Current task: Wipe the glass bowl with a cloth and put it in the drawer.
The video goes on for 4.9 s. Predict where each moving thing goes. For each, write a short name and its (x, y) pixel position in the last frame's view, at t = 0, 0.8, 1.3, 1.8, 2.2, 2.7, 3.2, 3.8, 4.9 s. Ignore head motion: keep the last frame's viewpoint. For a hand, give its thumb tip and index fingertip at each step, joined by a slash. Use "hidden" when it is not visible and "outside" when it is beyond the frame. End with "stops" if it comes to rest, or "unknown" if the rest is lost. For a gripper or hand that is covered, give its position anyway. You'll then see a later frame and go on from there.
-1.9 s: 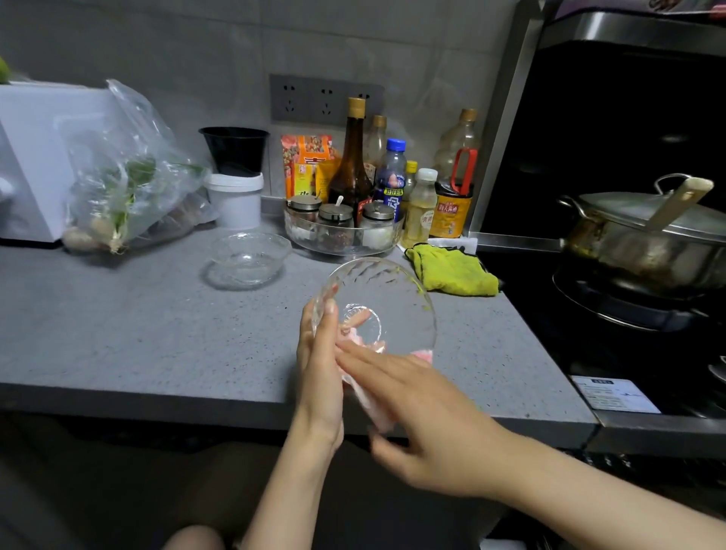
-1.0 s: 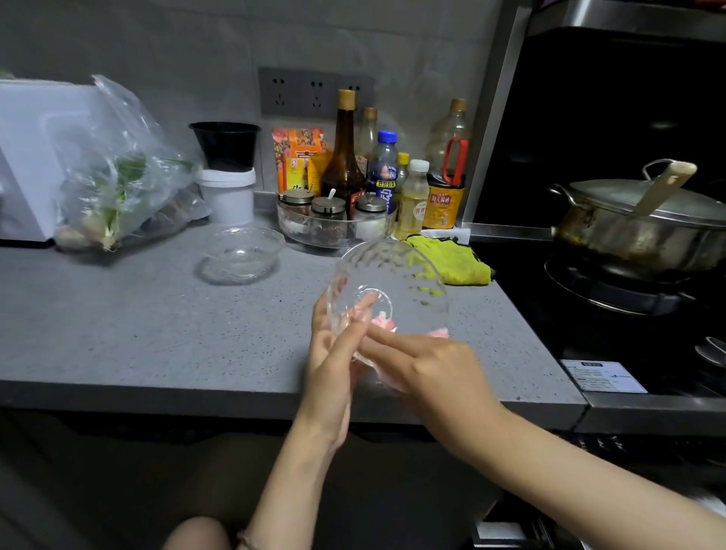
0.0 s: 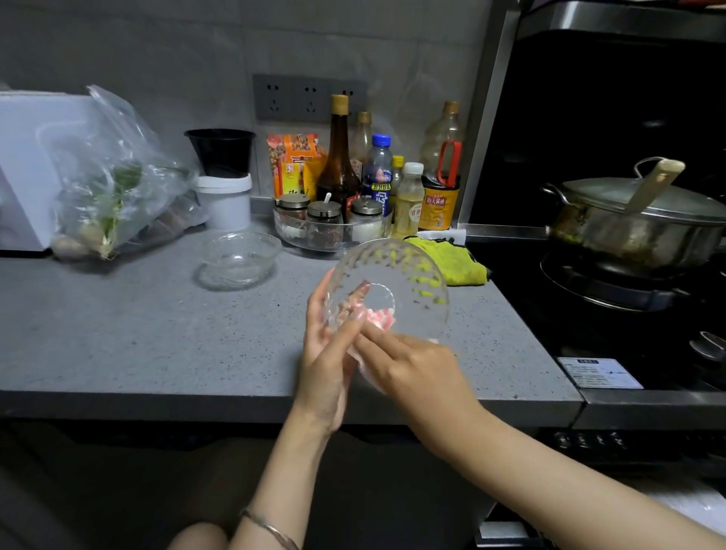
cut-pattern glass bowl: (387, 302) (369, 335) (373, 325) (366, 324) (376, 309) (382, 350) (374, 324) (381, 324) (389, 317)
pink and white striped cloth: (377, 335) (387, 346) (390, 339) (377, 342) (364, 357) (397, 315) (381, 343) (366, 323) (447, 283)
left hand: (365, 311)/(348, 271) (342, 305)/(353, 286) (337, 301)/(353, 278) (333, 296)/(343, 275) (362, 303)/(353, 287) (355, 301)/(381, 295) (343, 281)/(363, 273) (342, 292)/(382, 287) (345, 260)/(378, 273)
right hand: (366, 334)/(358, 343) (383, 371)/(373, 357) (385, 368)/(373, 352) (379, 369)/(360, 357) (367, 374)/(343, 367) (432, 361)/(380, 318) (360, 415)/(372, 354) (340, 390)/(354, 316) (419, 262)/(412, 283)

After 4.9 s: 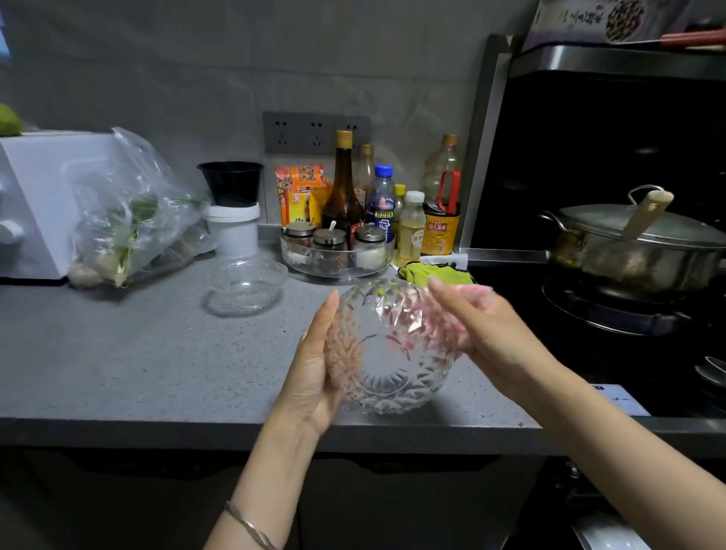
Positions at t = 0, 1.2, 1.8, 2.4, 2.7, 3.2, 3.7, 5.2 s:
cut-pattern glass bowl: (392, 346) (364, 334) (375, 339) (389, 350) (520, 381) outside outside outside
pink and white striped cloth: (448, 312) (367, 313) (398, 306) (481, 372) (509, 385) stops
left hand: (350, 291)/(382, 302) (316, 289)/(351, 308) (341, 295)/(373, 314) (351, 304)/(357, 319) (491, 332)/(471, 351) outside outside outside
right hand: (421, 293)/(414, 312) (372, 330)/(362, 279) (382, 310)/(360, 275) (469, 382)/(470, 346) (589, 354)/(544, 326) outside outside outside

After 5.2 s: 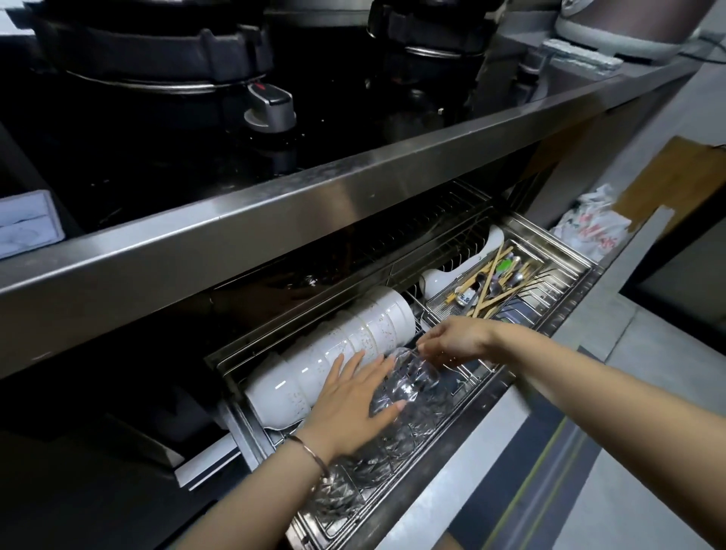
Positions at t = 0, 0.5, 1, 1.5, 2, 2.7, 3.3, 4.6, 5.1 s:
cut-pattern glass bowl: (415, 376) (408, 465) (408, 465) hidden hidden hidden hidden hidden hidden
left hand: (406, 398)/(396, 348) (369, 386)/(377, 290) unknown
right hand: (424, 351)/(420, 357) (402, 293)/(380, 266) unknown

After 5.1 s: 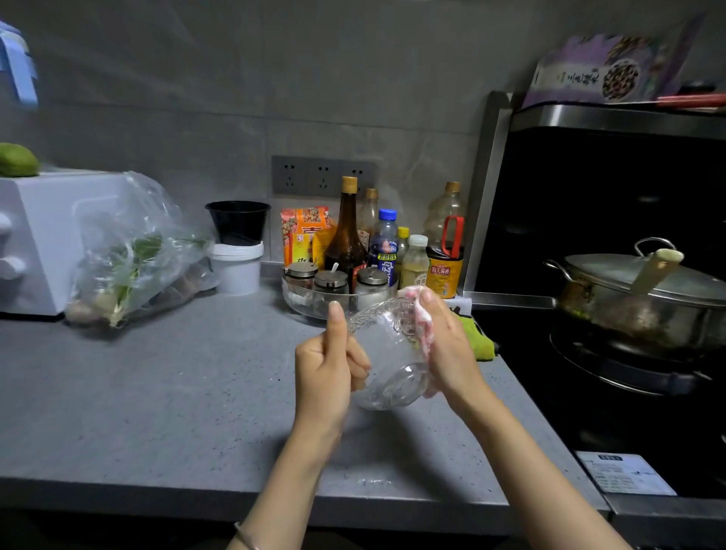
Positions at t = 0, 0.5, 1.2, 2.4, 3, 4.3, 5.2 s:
smooth clear glass bowl: (387, 353) (399, 364) (391, 365) (392, 383) (380, 374) (394, 398) (388, 387)
pink and white striped cloth: (423, 325) (424, 325) (414, 336) (410, 338) (382, 345) (404, 357) (381, 362)
left hand: (336, 309)/(365, 367) (369, 291)/(393, 337) (346, 312)/(368, 378) (393, 314)/(387, 372) (340, 314)/(357, 379) (394, 319)/(394, 383) (345, 322)/(369, 382)
right hand: (420, 286)/(390, 290) (416, 287)/(413, 344) (416, 309)/(404, 276) (399, 298)/(390, 348) (383, 322)/(362, 286) (392, 321)/(404, 371) (371, 343)/(359, 299)

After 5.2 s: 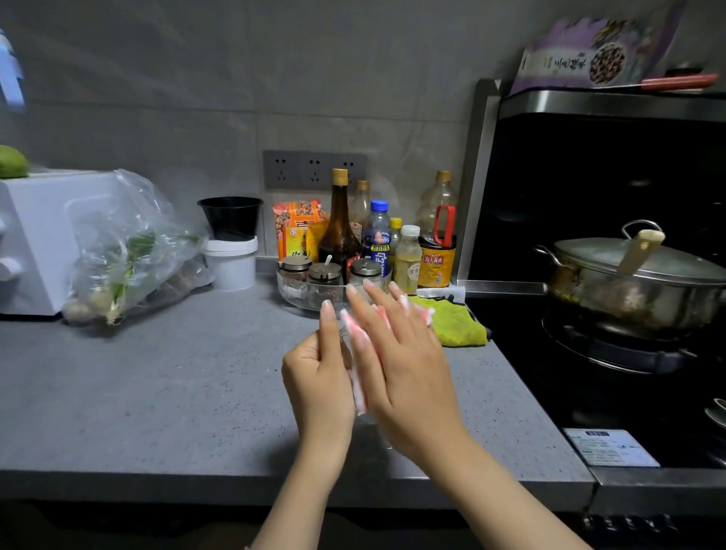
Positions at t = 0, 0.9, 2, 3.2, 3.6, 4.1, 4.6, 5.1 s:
smooth clear glass bowl: (374, 369) (380, 379) (358, 358) (355, 377) (353, 379) (359, 382) (373, 379) (388, 381)
pink and white striped cloth: (369, 346) (408, 343) (408, 340) (372, 389) (340, 457) (347, 424) (372, 438) (382, 432)
left hand: (332, 309)/(358, 365) (375, 306)/(361, 362) (299, 303)/(306, 368) (329, 362)/(331, 322) (321, 374)/(320, 333) (321, 384)/(330, 336) (359, 392)/(343, 340) (375, 397)/(357, 343)
right hand: (358, 328)/(347, 287) (392, 298)/(395, 367) (410, 291)/(376, 282) (366, 369)/(335, 338) (323, 515)/(306, 398) (337, 497)/(332, 408) (368, 429)/(354, 417) (367, 421)/(362, 422)

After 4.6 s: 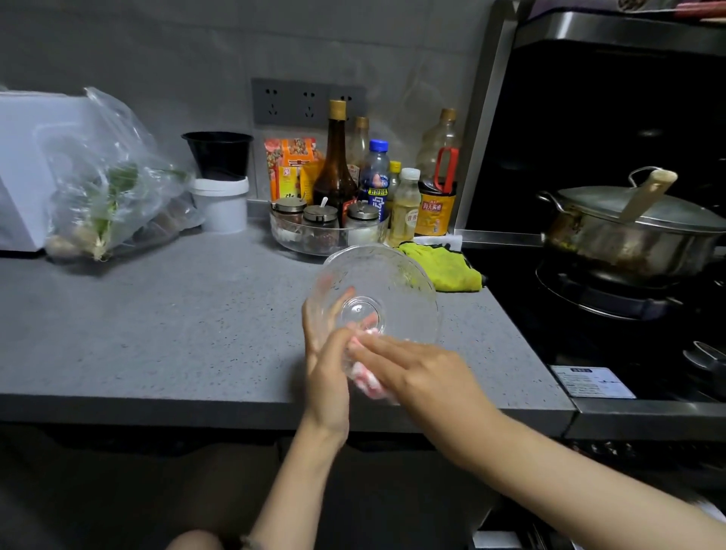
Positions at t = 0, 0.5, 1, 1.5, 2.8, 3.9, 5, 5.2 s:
smooth clear glass bowl: (373, 311) (388, 313) (382, 323) (383, 317) (378, 331) (385, 321) (384, 323) (378, 329)
pink and white striped cloth: (370, 366) (380, 362) (377, 377) (383, 358) (375, 372) (369, 353) (404, 351) (426, 325)
left hand: (359, 323)/(343, 272) (375, 327)/(357, 276) (357, 329)/(351, 275) (358, 321)/(353, 268) (329, 304)/(354, 278) (343, 277)/(367, 264) (346, 269)/(348, 240) (361, 277)/(380, 261)
right hand: (367, 357)/(352, 348) (366, 350)/(361, 353) (365, 367)/(358, 358) (379, 362)/(366, 347) (385, 377)/(363, 359) (342, 429)/(361, 345) (378, 374)/(392, 374) (400, 360)/(385, 348)

